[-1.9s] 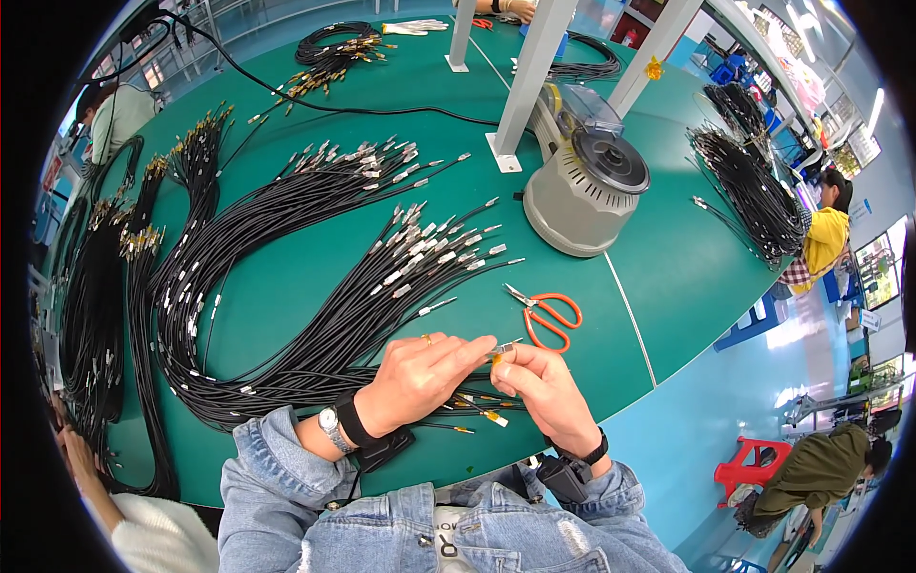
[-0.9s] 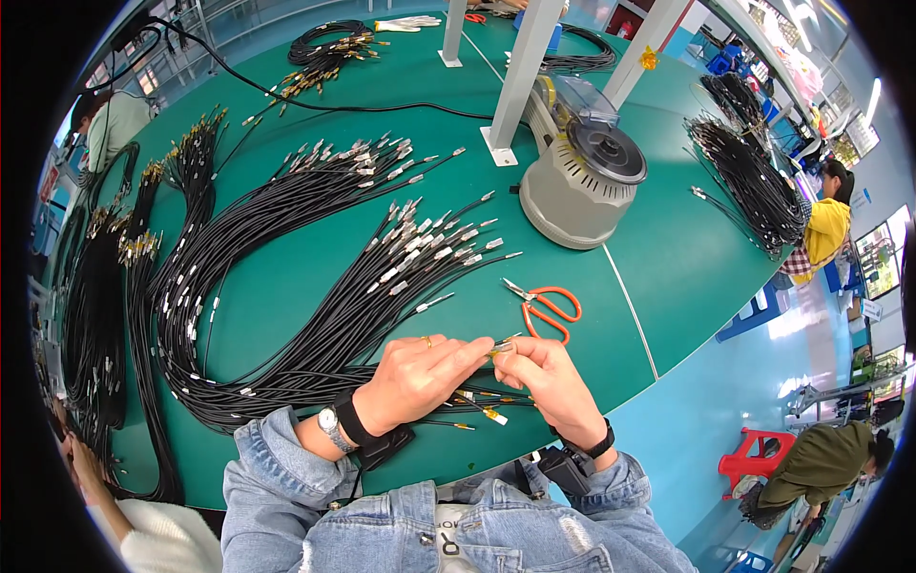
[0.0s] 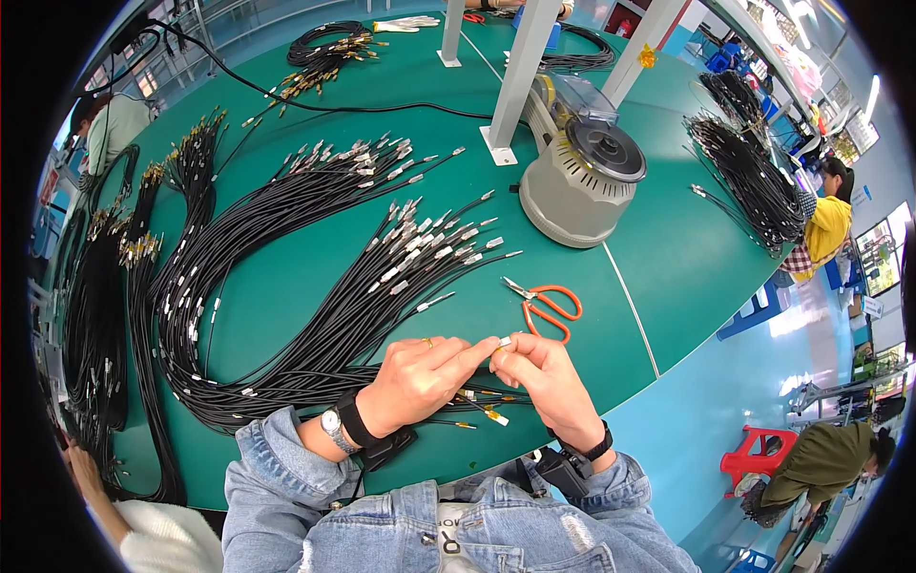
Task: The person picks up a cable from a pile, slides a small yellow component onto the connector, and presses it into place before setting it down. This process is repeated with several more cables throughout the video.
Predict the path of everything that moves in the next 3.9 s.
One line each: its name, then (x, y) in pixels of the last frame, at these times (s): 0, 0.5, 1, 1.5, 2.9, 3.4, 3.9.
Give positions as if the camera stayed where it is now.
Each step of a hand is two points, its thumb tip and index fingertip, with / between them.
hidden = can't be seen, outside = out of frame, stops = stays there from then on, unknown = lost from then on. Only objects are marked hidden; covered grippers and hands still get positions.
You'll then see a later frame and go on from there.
left hand: (468, 360)/(489, 342) (469, 357)/(486, 340) (465, 357)/(483, 341) (474, 354)/(472, 351) (467, 359)/(487, 345) (469, 353)/(483, 338) (473, 356)/(479, 340)

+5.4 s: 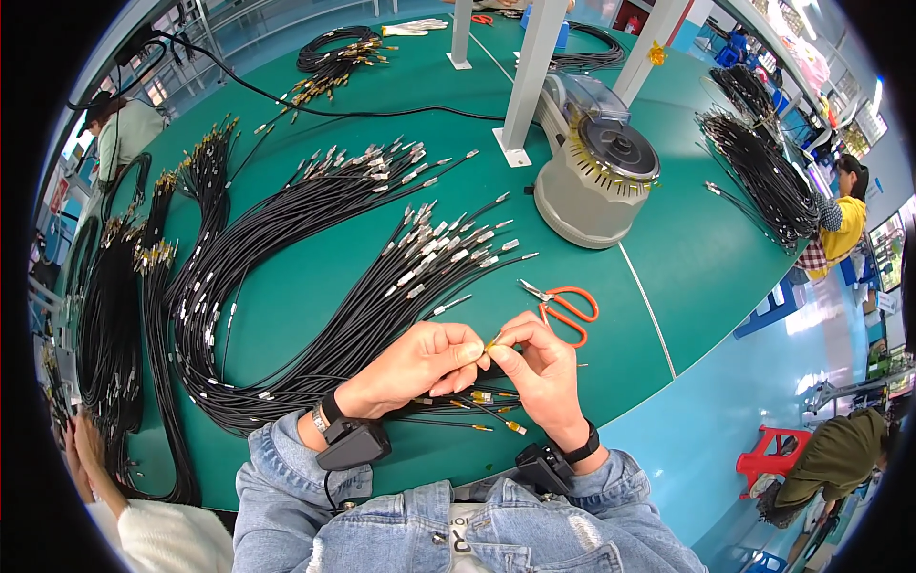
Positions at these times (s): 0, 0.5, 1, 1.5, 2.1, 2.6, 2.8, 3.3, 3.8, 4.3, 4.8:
black cable with metal connector: (488, 347) (484, 353) (496, 347) (495, 356) (505, 363) (490, 354) (490, 354) (490, 354) (490, 354) hidden hidden
black cable with metal connector: (439, 309) (439, 309) (439, 309) (439, 309) (439, 309) (439, 309) (443, 308) (452, 305) (449, 319) (454, 321) (461, 331)
small yellow tape piece: (488, 347) (485, 352) (499, 346) (509, 349) (518, 359) (510, 348) (510, 348) (510, 348) hidden hidden hidden
small yellow tape piece: hidden hidden hidden hidden hidden hidden (692, 161) (553, 311) (518, 335) (484, 297) (478, 300)
left hand: (482, 343)/(484, 369) (479, 350)/(477, 378) (494, 353)/(483, 353) (494, 363)/(487, 352) (499, 380)/(497, 361) (500, 377)/(493, 358) (478, 345)/(473, 328) (440, 324)/(433, 316) (437, 323)/(430, 318) (427, 331)/(427, 318) (454, 335)/(444, 326)
right hand: (492, 353)/(496, 348) (493, 348)/(486, 346) (509, 344)/(504, 335) (518, 347)/(512, 340) (681, 181)/(674, 188) (682, 156)/(680, 166) (698, 161)/(692, 168) (572, 311)/(559, 314) (529, 345)/(521, 335) (479, 327)/(487, 297) (477, 331)/(483, 300)

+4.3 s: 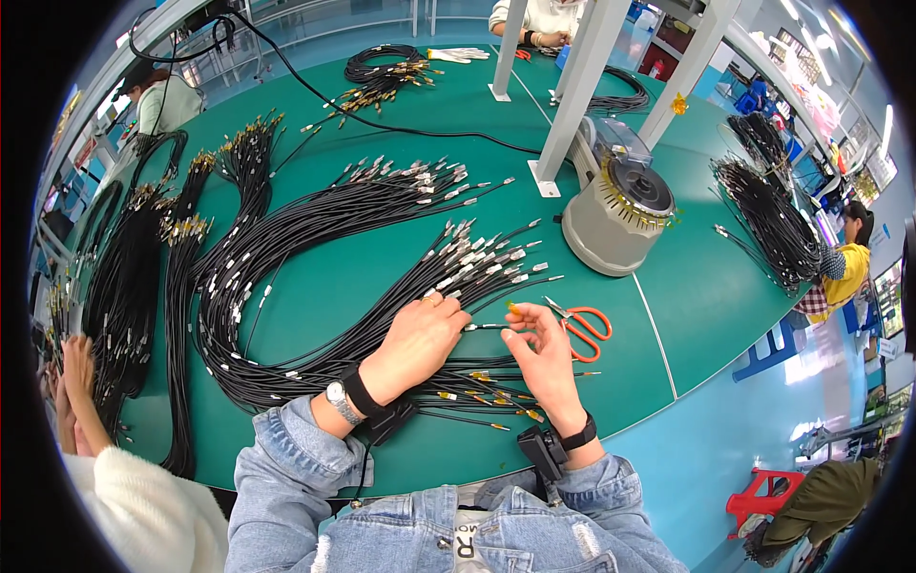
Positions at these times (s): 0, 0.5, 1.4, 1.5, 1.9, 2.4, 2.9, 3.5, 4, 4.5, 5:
small yellow tape piece: (512, 308) (506, 311) (535, 297) (530, 296) (512, 331) (491, 330) stops
left hand: (456, 335)/(458, 322) (480, 341)/(473, 331) (462, 353)/(458, 345) (485, 347)/(481, 341) (483, 333)/(483, 328) (483, 340)/(482, 331) (484, 343)/(482, 332) (483, 345)/(481, 328) (479, 346)/(488, 319) (476, 339)/(479, 316) (477, 339)/(473, 333)
right hand: (505, 335)/(514, 309) (501, 339)/(510, 312) (510, 334)/(534, 300) (506, 333)/(529, 300) (510, 346)/(514, 333) (493, 341)/(495, 336) (493, 341)/(493, 336) (495, 339)/(495, 336) (496, 337)/(493, 333) (495, 337)/(491, 328) (493, 340)/(489, 340)

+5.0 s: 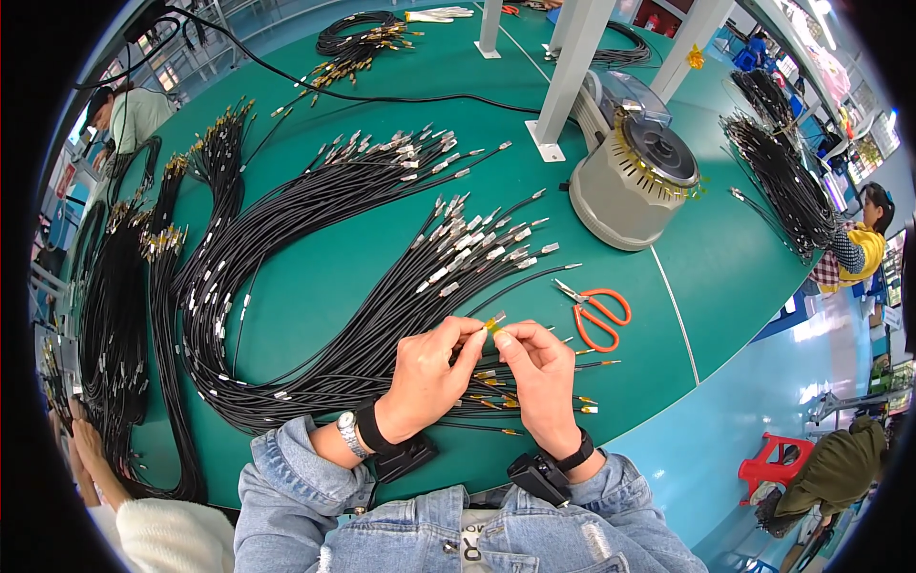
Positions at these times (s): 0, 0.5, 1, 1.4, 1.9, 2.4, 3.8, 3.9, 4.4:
black cable with metal connector: (495, 319) (493, 318) (498, 329) (500, 330) (497, 329) (478, 353) (492, 392) (490, 389) (507, 379)
small yellow tape piece: (491, 325) (489, 325) (493, 333) (495, 335) (491, 332) (491, 348) hidden hidden hidden
left hand: (482, 338)/(476, 332) (481, 336)/(474, 335) (482, 340)/(481, 344) (486, 344)/(482, 342) (481, 340)/(481, 349) (485, 351)/(483, 375) (501, 408)/(494, 378) (503, 409)/(496, 379) (478, 314)/(479, 307)
right hand: (500, 339)/(495, 337) (498, 344)/(495, 339) (500, 338)/(494, 338) (501, 340)/(495, 336) (497, 343)/(491, 339) (492, 347)/(490, 332) (655, 318)/(641, 317) (673, 314)/(662, 311) (738, 237)/(730, 238)

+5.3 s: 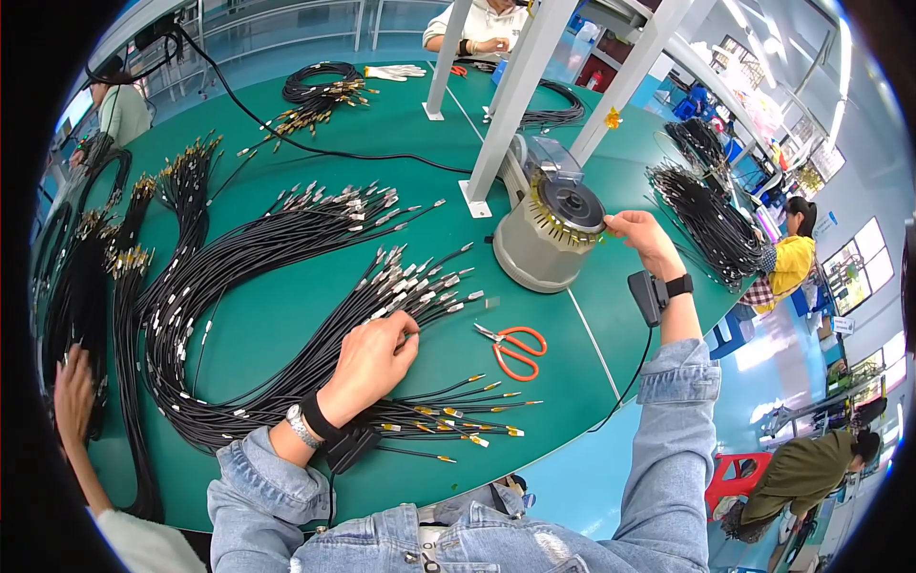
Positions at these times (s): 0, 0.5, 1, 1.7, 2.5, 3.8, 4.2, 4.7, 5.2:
black cable with metal connector: (465, 299) (518, 314) (498, 330) (471, 345) (476, 349) (470, 347) (460, 338) (464, 375) (455, 379)
small yellow tape piece: (604, 222) (604, 221) (568, 312) (464, 355) (469, 359) hidden hidden (480, 365) (462, 363)
left hand: (412, 341)/(408, 334) (468, 335)/(465, 329) (478, 347)/(475, 340) (453, 364)/(455, 346) (447, 366)/(463, 353) (446, 364)/(456, 346) (443, 362)/(443, 333) (460, 376)/(461, 351) (447, 376)/(450, 362)
right hand: (605, 218)/(606, 227) (608, 216)/(614, 228) (572, 318)/(566, 320) (472, 362)/(469, 361) (473, 365)/(470, 368) (476, 371)/(475, 370) (482, 369)/(474, 355) (484, 370)/(463, 342) (474, 381)/(453, 351)

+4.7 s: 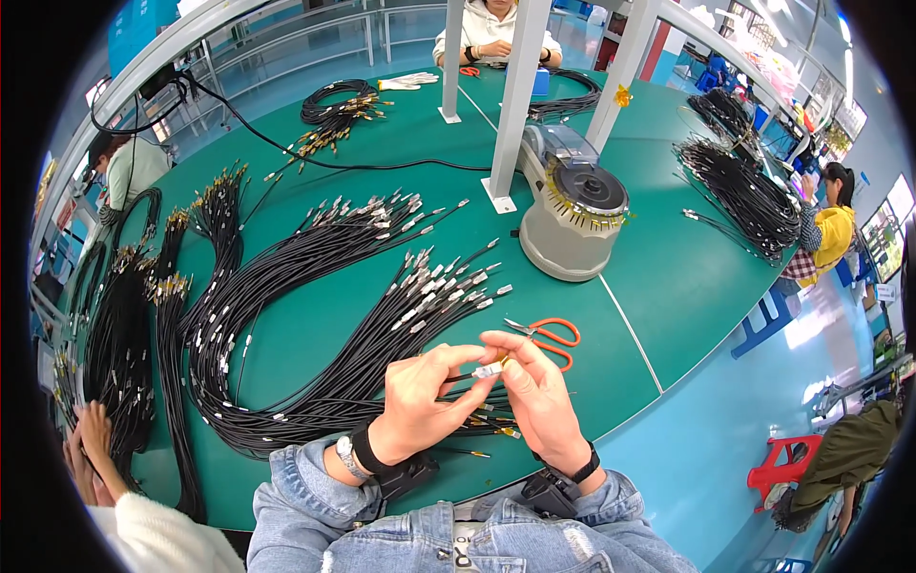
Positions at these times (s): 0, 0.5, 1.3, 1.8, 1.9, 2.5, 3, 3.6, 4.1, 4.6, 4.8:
black cable with metal connector: (487, 370) (478, 375) (457, 351) (477, 368) (494, 369) (519, 344) (509, 348) (514, 369) (513, 367) stops
small yellow tape piece: (504, 360) (485, 359) (490, 355) (503, 354) (515, 346) (521, 362) (510, 369) stops
left hand: (484, 371)/(480, 346) (472, 372)/(472, 358) (474, 355)/(477, 357) (488, 369)/(490, 359) (494, 367)/(495, 349) (496, 353)/(508, 338) (470, 360)/(496, 340) (485, 375)/(494, 365) (481, 375)/(494, 365) (484, 379)/(502, 364) (484, 374)/(502, 356)
right hand: (505, 364)/(487, 337) (497, 375)/(478, 347) (492, 370)/(493, 345) (502, 363)/(501, 352) (517, 355)/(516, 347) (525, 366)/(523, 361) (516, 378)/(528, 338) (510, 379)/(515, 337) (510, 379)/(519, 334) (510, 377)/(518, 336) (512, 381)/(516, 343)

